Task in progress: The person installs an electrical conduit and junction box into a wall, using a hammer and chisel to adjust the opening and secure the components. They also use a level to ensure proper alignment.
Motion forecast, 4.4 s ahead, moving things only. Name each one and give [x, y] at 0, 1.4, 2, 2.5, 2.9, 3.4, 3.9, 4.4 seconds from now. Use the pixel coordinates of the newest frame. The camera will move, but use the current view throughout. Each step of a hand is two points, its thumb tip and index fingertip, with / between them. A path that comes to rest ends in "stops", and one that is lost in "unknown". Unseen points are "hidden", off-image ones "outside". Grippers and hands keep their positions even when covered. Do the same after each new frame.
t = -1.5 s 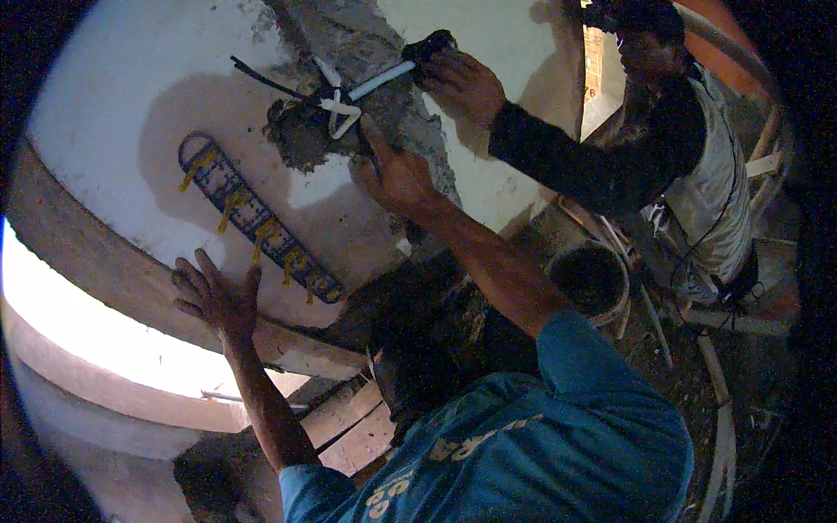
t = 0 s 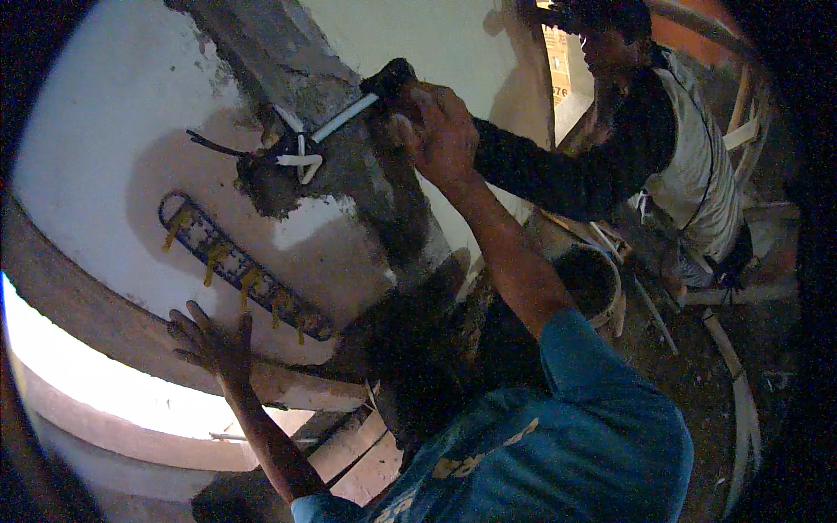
right hand: [396, 122]/[412, 90] [381, 114]/[399, 71] [387, 131]/[401, 87] [419, 250]/[419, 232] [423, 261]/[424, 243] [418, 259]/[421, 240] [414, 253]/[413, 234] [395, 205]/[397, 185]

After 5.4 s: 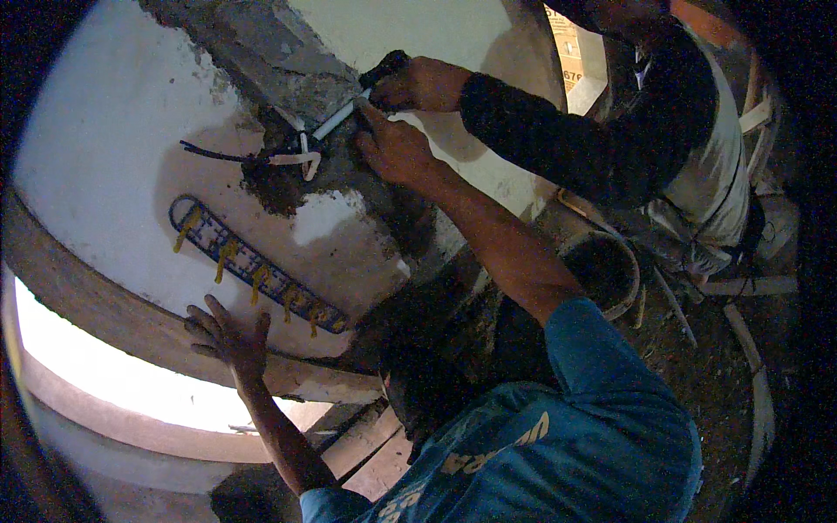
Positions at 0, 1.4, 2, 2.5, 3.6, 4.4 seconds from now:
right hand: [359, 142]/[364, 109] [359, 138]/[365, 107] [347, 138]/[363, 109] [349, 134]/[354, 131] [358, 135]/[364, 113] [375, 229]/[353, 189]

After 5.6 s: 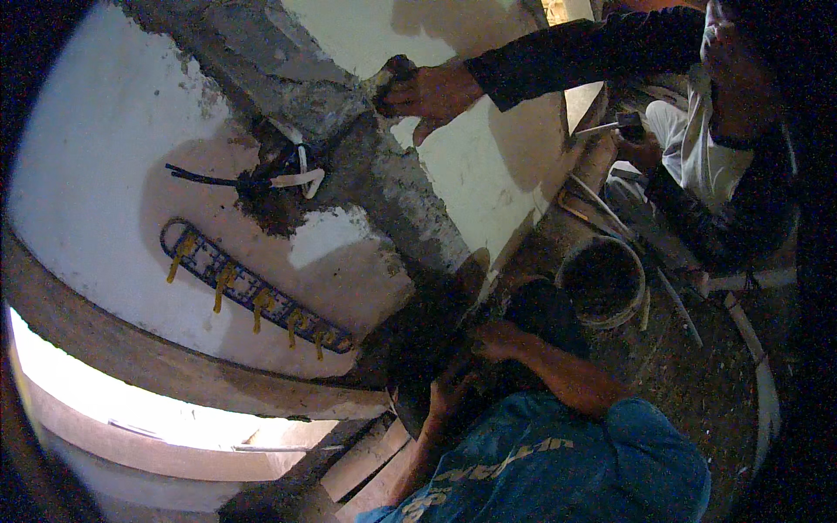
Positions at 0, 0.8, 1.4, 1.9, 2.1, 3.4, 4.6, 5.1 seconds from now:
round mortar bucket: [600, 281] [600, 281] [600, 281] [600, 281] [600, 281] [600, 281] [621, 310] [613, 352]
left hand: [467, 374]/[461, 357] [477, 376]/[472, 362] [486, 378]/[480, 363] [489, 385]/[484, 370] [446, 382]/[437, 363] [381, 381]/[372, 365] [423, 380]/[409, 362] [401, 381]/[389, 362]
right hand: [471, 351]/[467, 336] [467, 351]/[465, 337] [403, 104]/[390, 85] [435, 150]/[415, 112] [496, 252]/[490, 230] [582, 340]/[587, 340] [630, 368]/[635, 361] [642, 365]/[652, 367]

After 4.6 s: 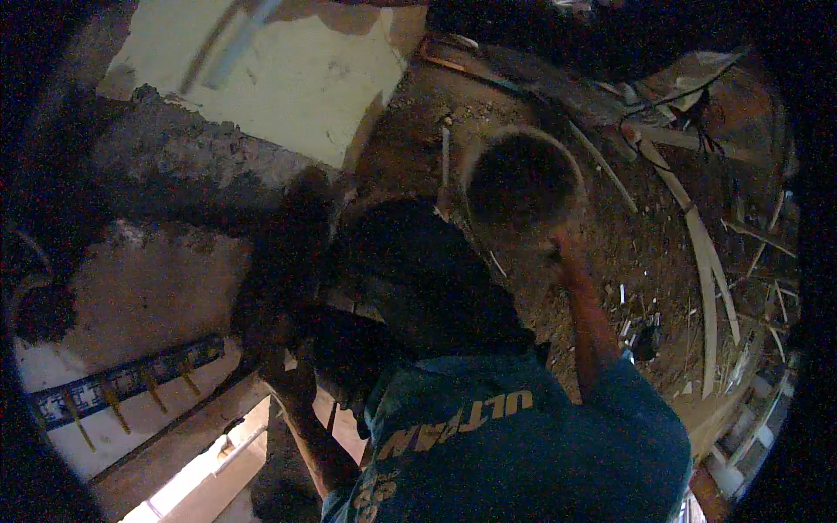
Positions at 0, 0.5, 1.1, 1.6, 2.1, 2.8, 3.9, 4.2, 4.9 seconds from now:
round mortar bucket: [522, 190] [524, 239] [563, 283] stops
left hand: [309, 340]/[286, 326] [292, 344]/[271, 331] [271, 369]/[238, 362] [263, 444]/[236, 443] [182, 383]/[147, 385] [139, 416]/[109, 439] [75, 202]/[95, 154] [58, 206]/[84, 166] [70, 214]/[82, 166]
right hand: [551, 244]/[555, 234] [565, 242]/[578, 240] [450, 156]/[440, 133] [152, 68]/[114, 78] [128, 96]/[96, 101] [115, 105]/[91, 108] [368, 282]/[365, 275] [369, 277]/[368, 273] [372, 286]/[375, 284]

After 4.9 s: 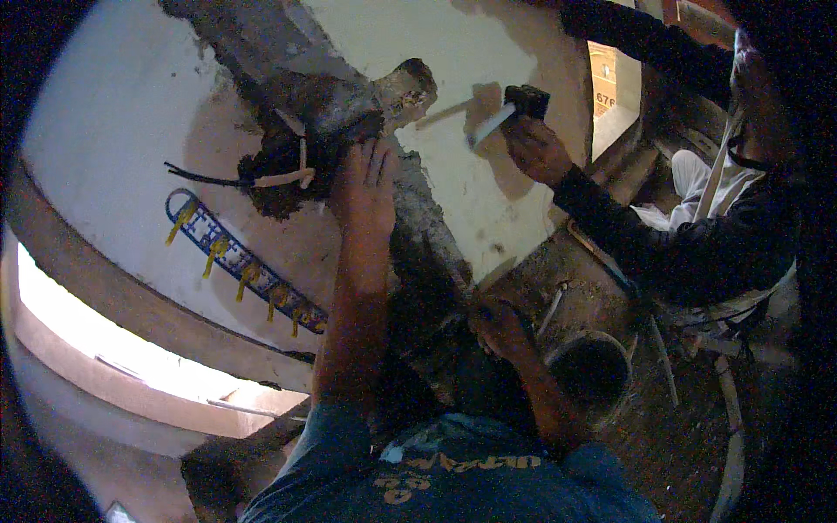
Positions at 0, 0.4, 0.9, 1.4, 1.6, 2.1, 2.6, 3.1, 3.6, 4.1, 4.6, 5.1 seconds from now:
steel rebar chisel: hidden [443, 247] [443, 126] [427, 122] [443, 129] [431, 121] [438, 132] [428, 131] [452, 108] [439, 106] [450, 93] [435, 100]
left hand: [349, 158]/[360, 143] [269, 280]/[267, 268] [160, 287]/[127, 306] [165, 284]/[125, 309] [165, 288]/[126, 307] [172, 294]/[130, 310] [170, 293]/[129, 308] [168, 295]/[124, 310] [174, 291]/[128, 309] [183, 303]/[156, 310] [187, 292]/[137, 303] [185, 299]/[134, 311]
right hand: [471, 320]/[472, 323] [476, 294]/[476, 277] [481, 170]/[471, 148] [454, 162]/[450, 147] [463, 162]/[457, 148] [464, 168]/[457, 151] [463, 158]/[453, 142] [457, 161]/[448, 146] [486, 128]/[487, 118] [482, 118]/[480, 111] [492, 102]/[492, 97] [485, 113]/[485, 104]

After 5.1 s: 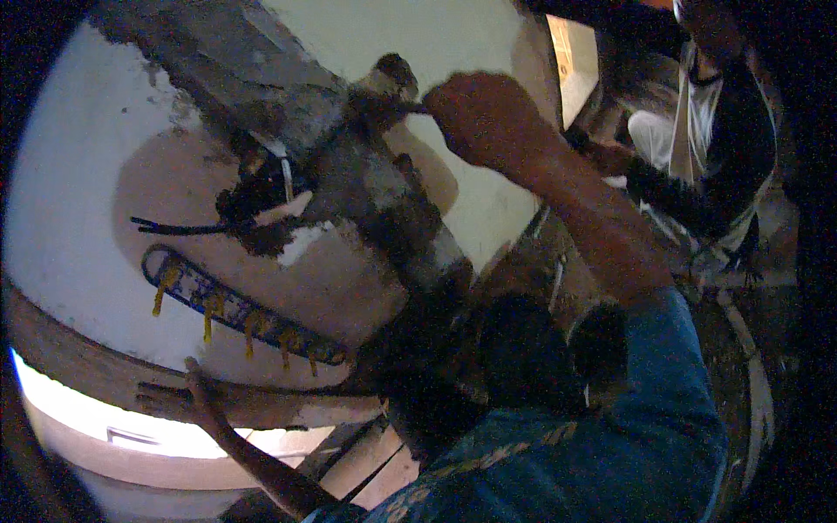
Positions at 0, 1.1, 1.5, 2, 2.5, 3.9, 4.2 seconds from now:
steel rebar chisel: [413, 107] [426, 103] [469, 90] [475, 91] [442, 120] [449, 106] [431, 116]
left hand: [188, 361]/[140, 386] [189, 357]/[139, 383] [194, 375]/[157, 383] [190, 365]/[142, 387] [190, 373]/[187, 366] [196, 369]/[158, 379] [190, 368]/[145, 386]
right hand: [467, 113]/[464, 103] [470, 114]/[447, 102] [496, 93]/[502, 87] [516, 100]/[520, 98] [463, 127]/[469, 126] [476, 96]/[486, 92] [452, 118]/[461, 116]

